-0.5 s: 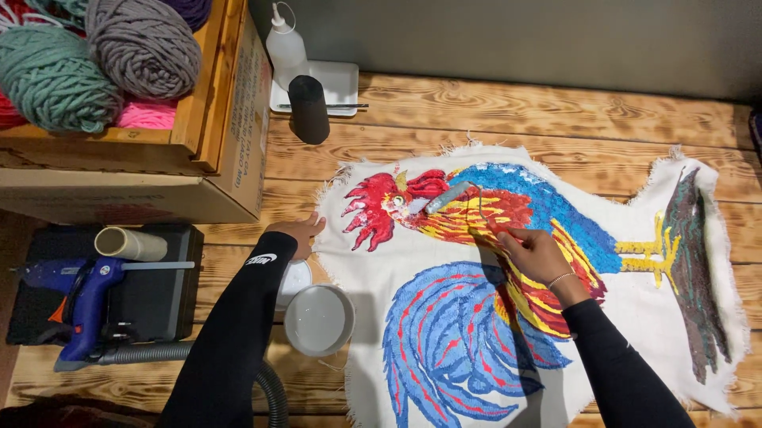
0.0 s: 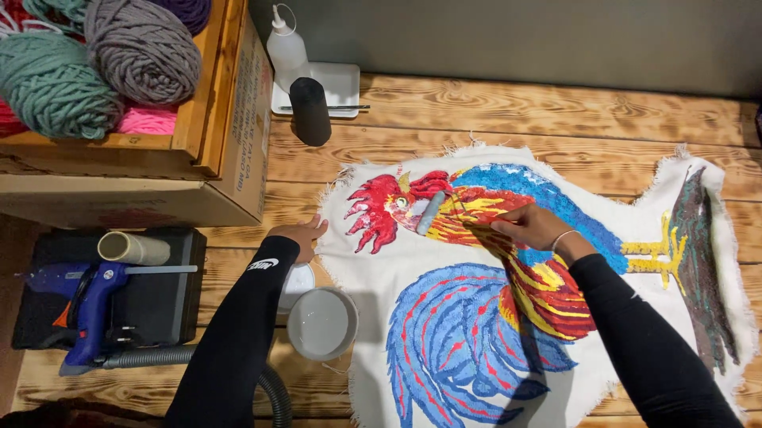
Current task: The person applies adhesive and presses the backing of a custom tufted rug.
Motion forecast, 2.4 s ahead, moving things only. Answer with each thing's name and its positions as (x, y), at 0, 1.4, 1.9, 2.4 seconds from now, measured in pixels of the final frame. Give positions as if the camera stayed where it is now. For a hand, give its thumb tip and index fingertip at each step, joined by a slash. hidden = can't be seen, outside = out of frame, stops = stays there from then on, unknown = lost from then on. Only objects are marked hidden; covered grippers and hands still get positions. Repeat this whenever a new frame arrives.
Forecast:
small glue roller with wire handle: (445, 214) (412, 201) (416, 204) (420, 204)
right hand: (491, 222)/(492, 225) (455, 219)/(460, 221) (460, 221)/(464, 224) (463, 220)/(469, 223)

